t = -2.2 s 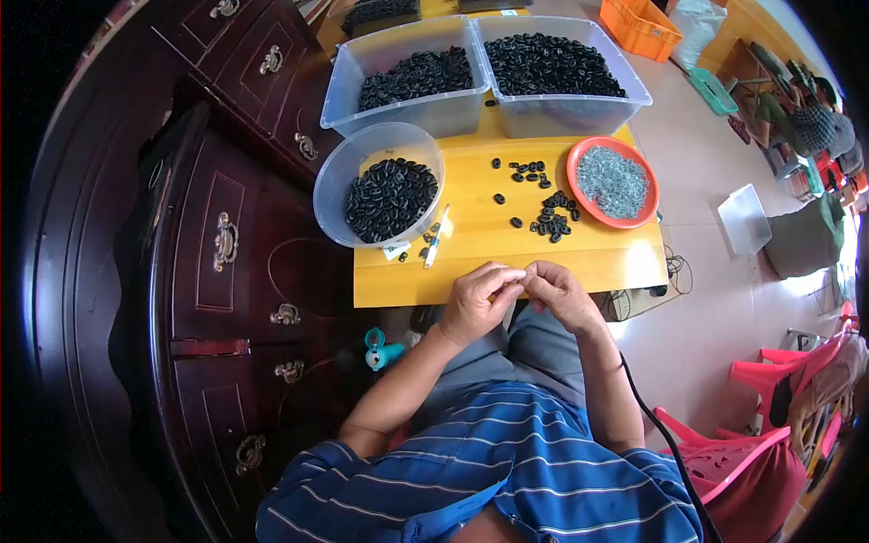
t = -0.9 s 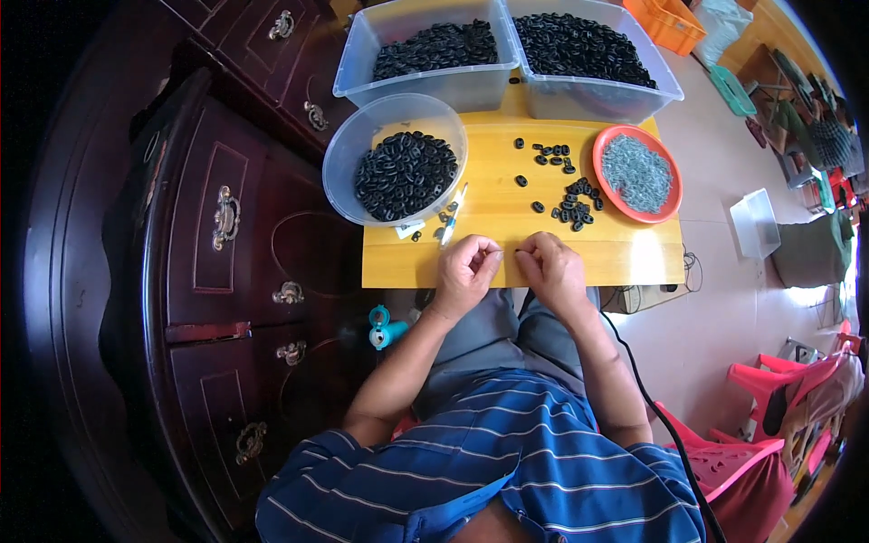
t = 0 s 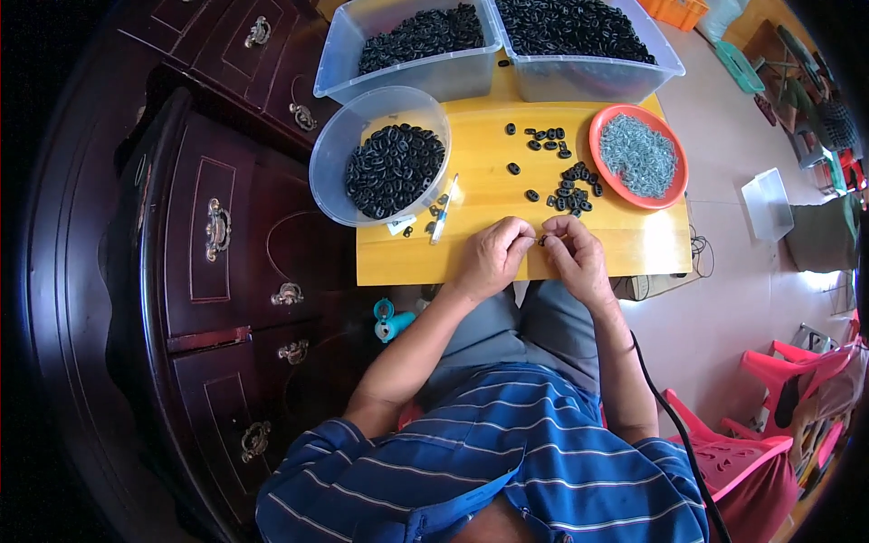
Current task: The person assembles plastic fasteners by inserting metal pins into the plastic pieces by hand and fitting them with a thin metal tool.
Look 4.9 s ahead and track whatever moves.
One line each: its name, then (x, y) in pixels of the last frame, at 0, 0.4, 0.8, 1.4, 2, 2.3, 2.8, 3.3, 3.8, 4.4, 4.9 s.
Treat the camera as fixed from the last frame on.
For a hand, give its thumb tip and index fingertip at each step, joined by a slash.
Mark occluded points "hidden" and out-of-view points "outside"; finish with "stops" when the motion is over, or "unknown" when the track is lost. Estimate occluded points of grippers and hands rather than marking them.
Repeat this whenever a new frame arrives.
black oval plastic fastener shell: (531, 195) (531, 195) (531, 195) (531, 195) hidden hidden hidden (560, 258) (538, 230) stops
small black plastic fastener insert: (542, 240) (539, 242) (539, 242) (559, 237) (560, 233) (568, 226) (562, 229) (557, 232) (551, 235) stops
left hand: (530, 238)/(526, 235) (532, 240)/(528, 236) (532, 241)/(528, 239) (523, 216)/(526, 195) (531, 208)/(523, 204) (540, 240)/(541, 231) (573, 277)/(571, 268) (558, 267)/(560, 253) (532, 231)/(535, 220) stops
right hand: (549, 241)/(547, 231) (548, 241)/(550, 235) (544, 241)/(550, 238) (563, 236)/(570, 234) (564, 233)/(571, 233) (570, 225)/(575, 225) (576, 220)/(579, 216) (577, 221)/(583, 217) (557, 235)/(557, 231) stops

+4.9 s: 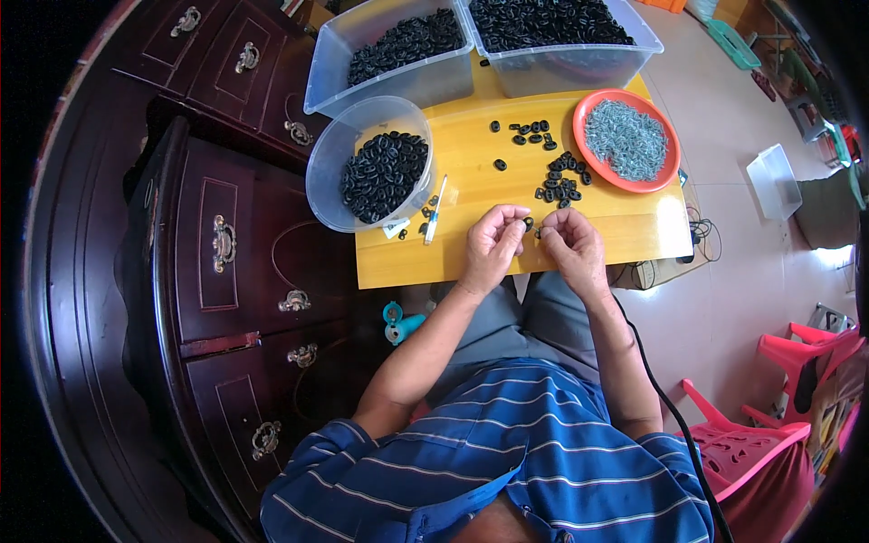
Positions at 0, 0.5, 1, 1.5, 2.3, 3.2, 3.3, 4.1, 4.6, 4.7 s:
left hand: (522, 223)/(526, 215) (522, 223)/(528, 216) (525, 227)/(531, 220) (529, 232)/(532, 222) (536, 243)/(535, 221) stops

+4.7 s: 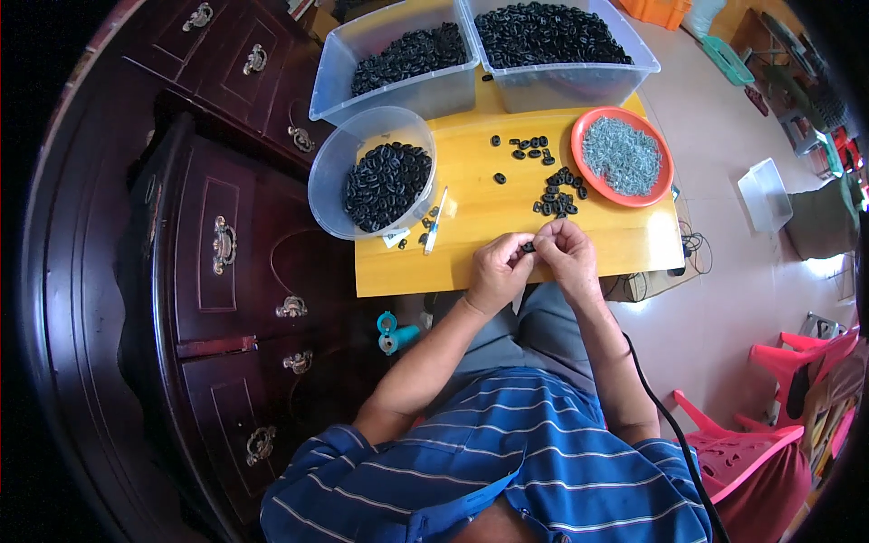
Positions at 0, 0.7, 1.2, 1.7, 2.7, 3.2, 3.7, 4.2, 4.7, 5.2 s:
left hand: (533, 254)/(533, 240) (530, 254)/(531, 241) (532, 249)/(533, 234) (531, 251)/(534, 237) (536, 248)/(535, 235) (534, 246)/(536, 236) (535, 252)/(535, 243) (540, 257)/(539, 243) (536, 258)/(539, 251) (499, 208)/(501, 198)
right hand: (537, 238)/(541, 239) (539, 237)/(543, 238) (543, 232)/(546, 231) (543, 235)/(545, 234) (542, 230)/(544, 229) (541, 232)/(543, 231) (543, 235)/(547, 236) (548, 239)/(550, 239) (563, 238)/(566, 238) (564, 245)/(569, 242)

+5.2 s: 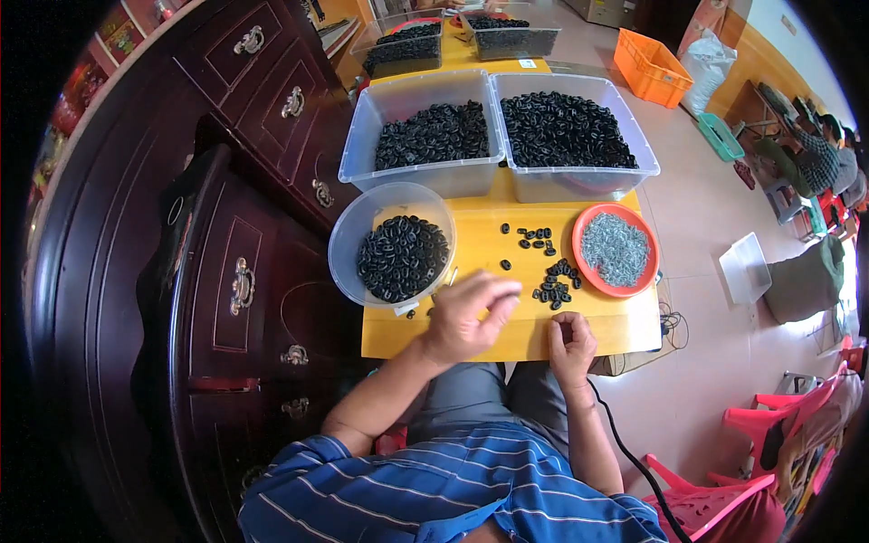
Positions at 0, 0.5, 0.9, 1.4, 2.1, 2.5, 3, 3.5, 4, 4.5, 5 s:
left hand: (511, 297)/(515, 289) (511, 248)/(516, 228) (545, 302)/(551, 288) (547, 304)/(549, 292) (545, 291)/(543, 285) (559, 308)/(553, 300) (560, 303)/(554, 297) (557, 310)/(549, 305) (552, 309)/(546, 306) (539, 309)/(539, 308) (544, 312)/(545, 308)
right hand: (556, 325)/(560, 323) (552, 325)/(556, 324) (550, 329)/(554, 327) (550, 328)/(555, 326) (571, 322)/(573, 322) (624, 287)/(627, 285) (610, 272)/(617, 268) (608, 270)/(616, 272) (616, 259)/(620, 264) (569, 294)/(571, 294) (553, 311)/(554, 300)

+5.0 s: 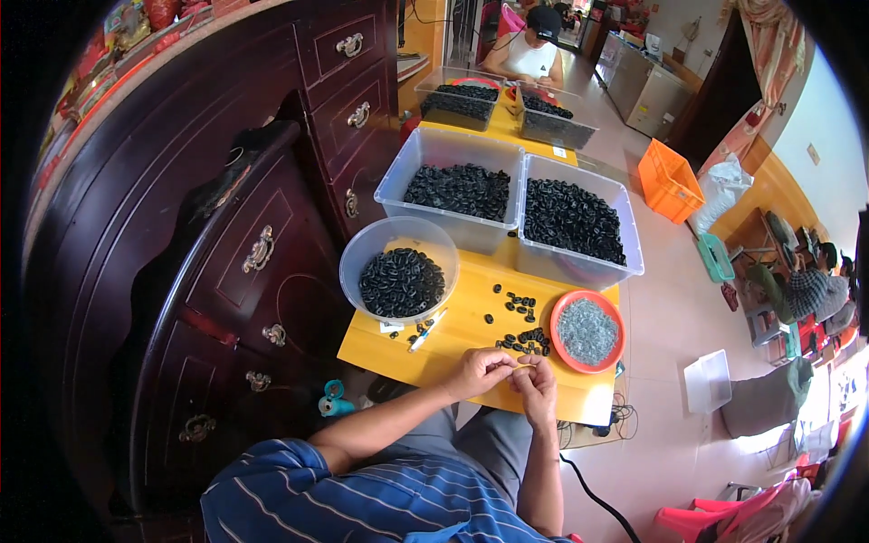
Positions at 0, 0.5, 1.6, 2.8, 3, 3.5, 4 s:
left hand: (511, 369)/(512, 366) (514, 375)/(516, 371) (508, 373)/(504, 372) (493, 372)/(488, 377) (492, 368)/(487, 372) (498, 374)/(494, 376) (496, 377)/(493, 378)
right hand: (518, 370)/(522, 362) (520, 374)/(524, 365) (514, 377)/(515, 379) (501, 373)/(499, 375) (499, 367)/(498, 371) (515, 369)/(512, 376) (581, 341)/(586, 343)

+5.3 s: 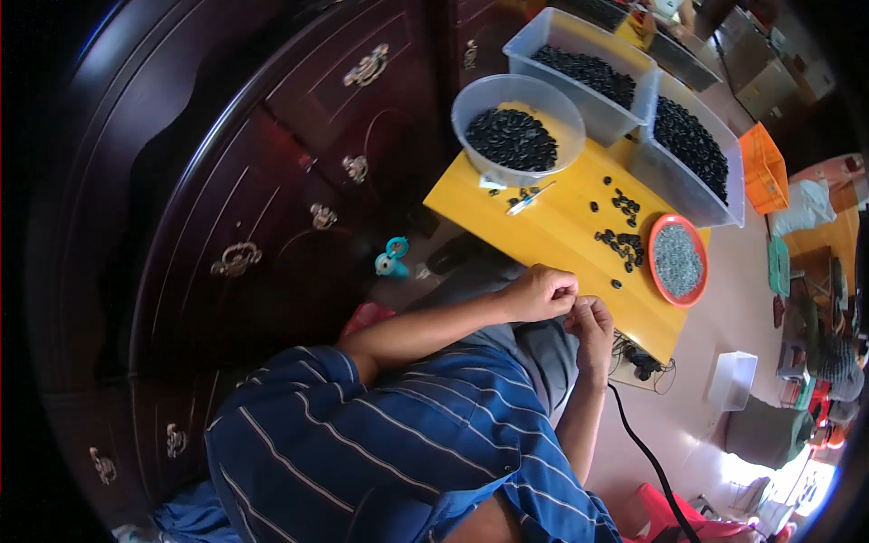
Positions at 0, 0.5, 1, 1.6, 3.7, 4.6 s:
left hand: (572, 297)/(568, 295) (547, 325)/(542, 323) (552, 356)/(554, 349) (569, 304)/(576, 296) (574, 271)/(579, 261) (570, 270)/(580, 263)
right hand: (583, 299)/(574, 308) (580, 319)/(571, 323) (584, 311)/(575, 309) (614, 286)/(605, 289) (583, 281)/(588, 278) (578, 279)/(584, 277)

